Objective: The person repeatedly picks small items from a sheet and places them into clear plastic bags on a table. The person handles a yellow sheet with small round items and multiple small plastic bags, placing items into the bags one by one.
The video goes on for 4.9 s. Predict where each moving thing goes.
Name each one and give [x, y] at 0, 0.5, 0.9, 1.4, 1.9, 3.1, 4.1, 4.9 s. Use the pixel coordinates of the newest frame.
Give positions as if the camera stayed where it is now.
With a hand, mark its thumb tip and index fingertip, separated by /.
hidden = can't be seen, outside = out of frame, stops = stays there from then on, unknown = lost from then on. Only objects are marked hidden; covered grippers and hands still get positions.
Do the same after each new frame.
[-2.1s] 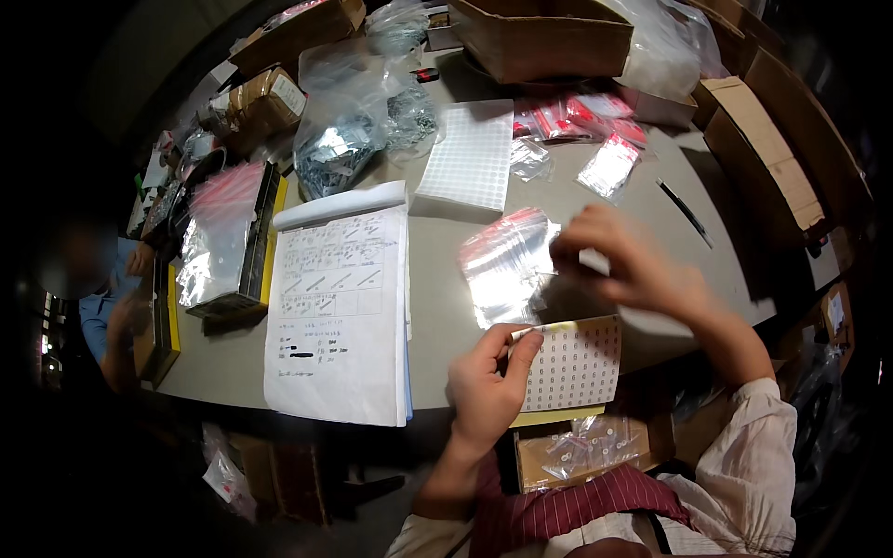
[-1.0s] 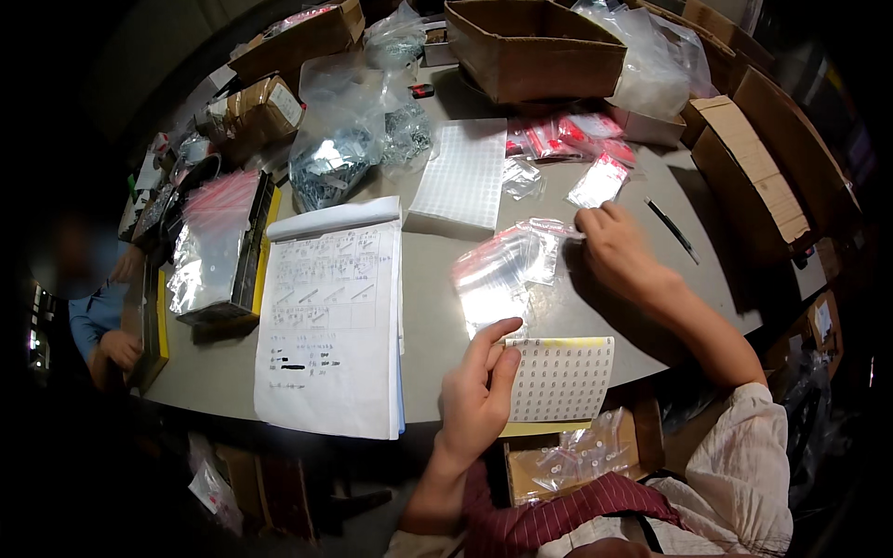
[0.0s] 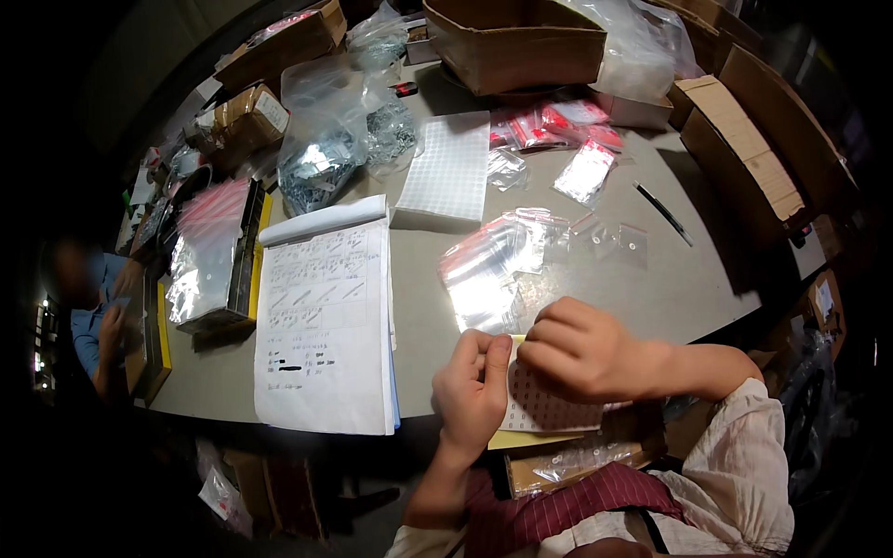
small clear zip bag: hidden [532, 245] [531, 237] [608, 230] [608, 259] hidden hidden hidden
left hand: [504, 340]/[497, 358] [507, 343]/[506, 354] [509, 346]/[507, 338] [510, 344]/[505, 339] [502, 349]/[499, 344] [515, 354]/[509, 357] [509, 349]/[506, 350] [483, 343]/[483, 346]
right hand: [553, 369]/[538, 351] [583, 243]/[595, 226] [539, 240]/[539, 220] [614, 220]/[623, 206] [635, 297]/[618, 268] [561, 369]/[557, 343] [555, 216]/[556, 191] [623, 359]/[624, 325]

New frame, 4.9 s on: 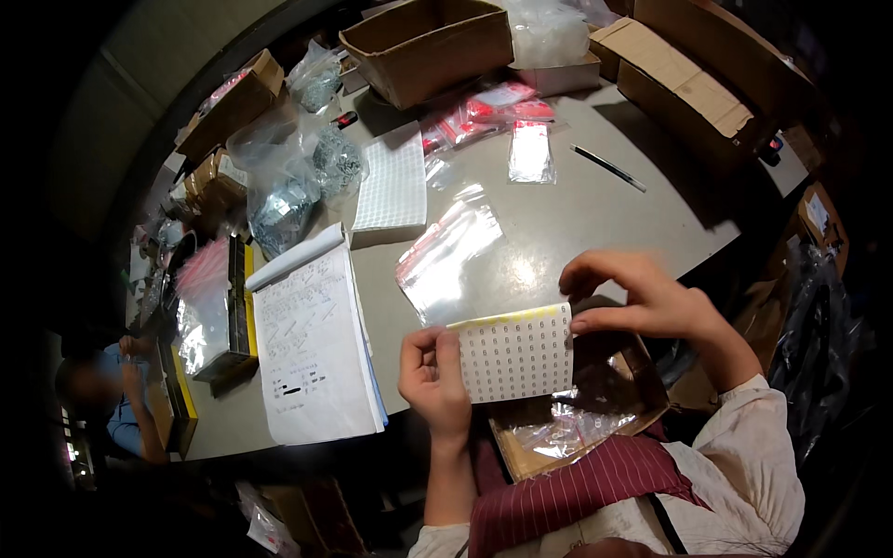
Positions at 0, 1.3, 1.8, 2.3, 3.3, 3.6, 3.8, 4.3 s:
yellow-backed sticker sheet: [513, 354] [510, 345] [509, 347] [508, 346] [502, 356] [504, 317] [509, 344] [511, 344]
small clear zip bag: hidden [491, 191] [595, 366] hidden hidden hidden hidden hidden
left hand: [444, 332]/[446, 336] [464, 338]/[457, 333] [457, 340]/[452, 334] [483, 346]/[456, 318] [469, 335]/[455, 310] [431, 354]/[459, 318] [480, 352]/[484, 341] [461, 356]/[453, 294]
right hand: [580, 320]/[578, 287] [512, 197]/[503, 176] [615, 341]/[600, 307] [536, 326]/[512, 269] [556, 337]/[515, 299] [544, 290]/[528, 284] [546, 323]/[529, 320] [575, 321]/[538, 322]

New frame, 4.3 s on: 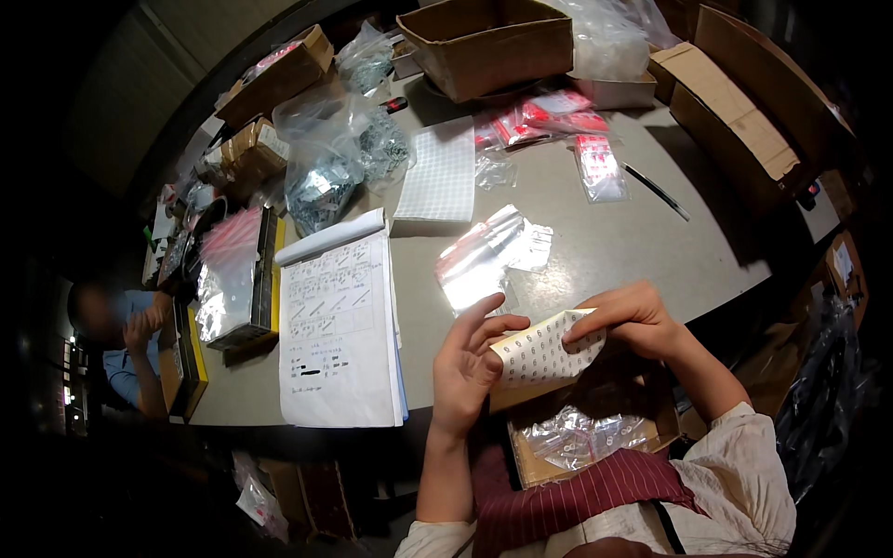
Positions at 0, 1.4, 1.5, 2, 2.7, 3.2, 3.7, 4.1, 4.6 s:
yellow-backed sticker sheet: [546, 354] [540, 370] [541, 371] [539, 374] [540, 358] [540, 362] [539, 358] [537, 359] [533, 367]
small clear zip bag: [532, 247] [532, 247] [532, 247] [532, 247] [525, 242] [588, 255] hidden hidden hidden
small clear zip bag: hidden hidden hidden hidden hidden [547, 241] [541, 240] [593, 235] [598, 414]
left hand: [499, 360]/[494, 295] [521, 343]/[515, 336] [521, 343]/[515, 336] [515, 338]/[509, 336] [515, 336]/[508, 333] [517, 337]/[509, 333] [509, 334]/[501, 330] [507, 337]/[497, 333] [494, 350]/[486, 345]
right hand: [609, 339]/[574, 335] [559, 331]/[552, 310] [560, 333]/[551, 310] [559, 340]/[543, 314] [533, 243]/[534, 227] [588, 262]/[610, 240] [551, 251]/[553, 230] [599, 245]/[600, 212] [650, 396]/[621, 397]

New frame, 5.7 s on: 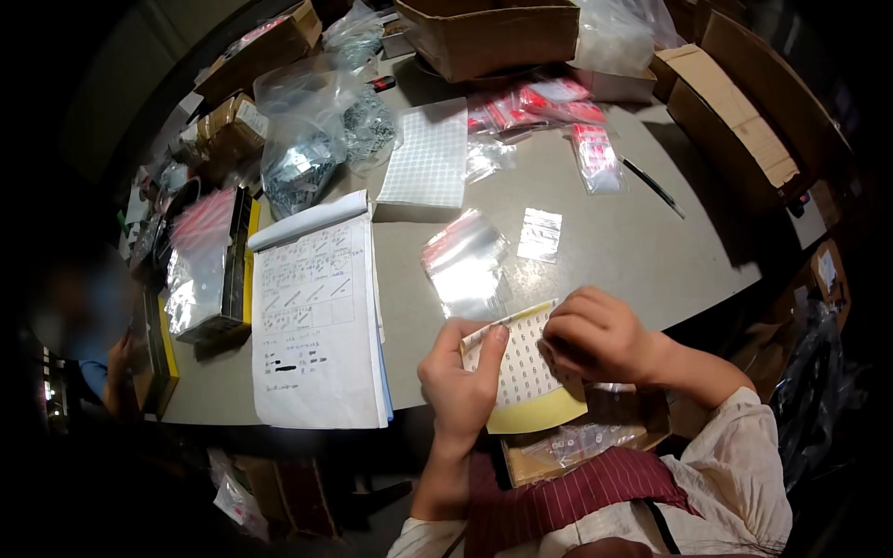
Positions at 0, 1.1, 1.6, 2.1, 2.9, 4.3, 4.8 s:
small clear zip bag: [540, 234] [540, 234] [596, 307] hidden hidden hidden hidden
small clear zip bag: hidden hidden [512, 227] [512, 227] [477, 198] hidden hidden
left hand: [500, 330]/[490, 333] [512, 342]/[502, 339] [459, 348]/[449, 348] [494, 344]/[485, 346] [493, 335]/[485, 326] [496, 330]/[493, 336] [493, 326]/[485, 349]
right hand: [564, 342]/[558, 321] [515, 221]/[526, 189] [626, 335]/[588, 321] [580, 325]/[571, 299] [499, 210]/[490, 192] [559, 325]/[529, 295] [540, 331]/[528, 304]

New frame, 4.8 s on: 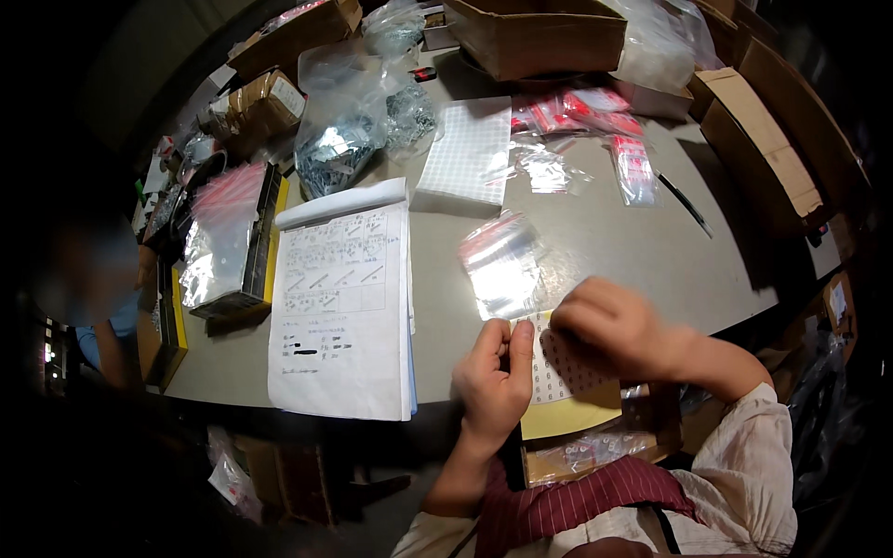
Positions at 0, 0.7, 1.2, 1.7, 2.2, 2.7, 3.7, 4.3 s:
small clear zip bag: hidden [567, 231] [601, 247] hidden hidden hidden hidden hidden
small clear zip bag: hidden hidden hidden hidden hidden hidden [518, 231] [568, 243]
left hand: [528, 325]/[517, 348] [540, 328]/[528, 342] [526, 336]/[520, 344] [481, 336]/[497, 344] [525, 329]/[521, 330] [529, 325]/[524, 338] [537, 330]/[528, 338] [493, 357]/[497, 353]
right hand: [574, 334]/[566, 306] [570, 232]/[575, 213] [578, 230]/[575, 202] [662, 405]/[635, 408] [575, 328]/[559, 304] [570, 352]/[552, 329] [529, 236]/[523, 218] [599, 261]/[571, 228]

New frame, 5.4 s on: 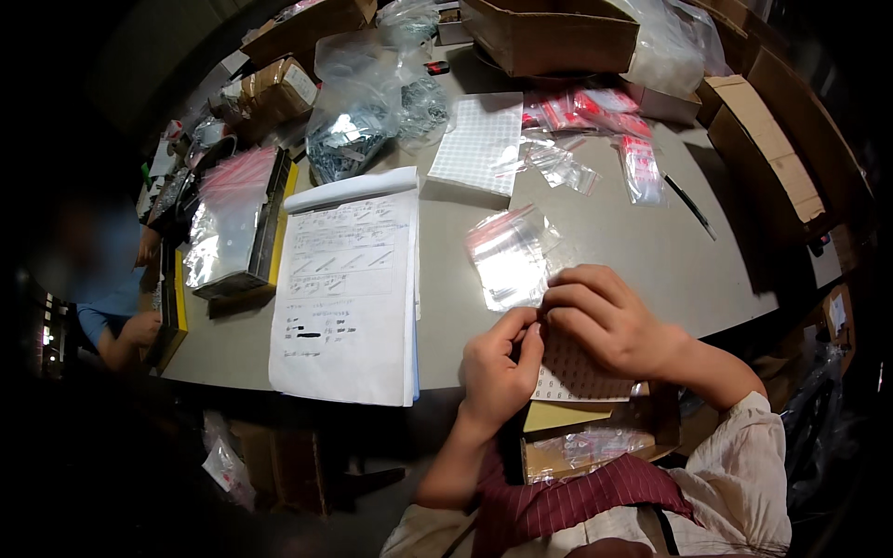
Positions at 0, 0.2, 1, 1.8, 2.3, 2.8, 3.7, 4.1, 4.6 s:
yellow-backed sticker sheet: [575, 374] [588, 360] [566, 360] [558, 355] [569, 344] [592, 326] [573, 374] stops
small clear zip bag: [539, 232] [537, 235] [638, 387] hidden hidden hidden hidden hidden hidden
left hand: [536, 325]/[539, 316] [541, 321]/[542, 314] [495, 329]/[502, 321] [487, 321]/[491, 310] [496, 317]/[496, 303] [525, 333]/[526, 302] [555, 350]/[548, 306] [557, 351]/[555, 326] [551, 338]/[550, 327]
right hand: [575, 325]/[558, 301] [570, 246]/[561, 225] [646, 374]/[632, 351] [627, 351]/[613, 328] [616, 372]/[605, 284] [633, 314]/[611, 307] [638, 362]/[608, 343] [599, 342]/[596, 329] [601, 338]/[598, 315]

